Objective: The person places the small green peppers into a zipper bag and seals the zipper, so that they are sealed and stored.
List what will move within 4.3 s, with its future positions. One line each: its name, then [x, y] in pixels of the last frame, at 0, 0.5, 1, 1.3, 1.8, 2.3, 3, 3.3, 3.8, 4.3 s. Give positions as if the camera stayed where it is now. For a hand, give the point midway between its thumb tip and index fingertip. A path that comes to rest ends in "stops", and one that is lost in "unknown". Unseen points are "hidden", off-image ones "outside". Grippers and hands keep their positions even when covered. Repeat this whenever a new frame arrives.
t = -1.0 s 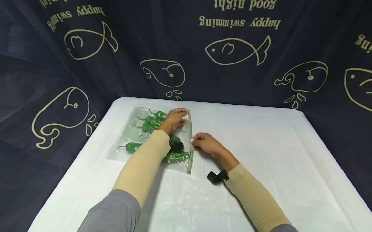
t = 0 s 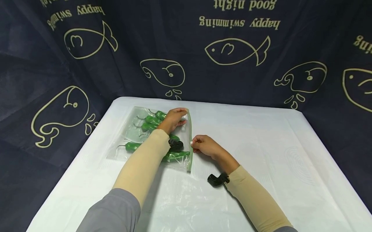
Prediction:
small white zipper slider: [192, 142] [192, 144] [192, 146] [191, 147] [192, 148] [192, 150] [192, 152] stops
right hand: [192, 147] [192, 148] [192, 150] [192, 151] [193, 153] [193, 154] [193, 157] stops

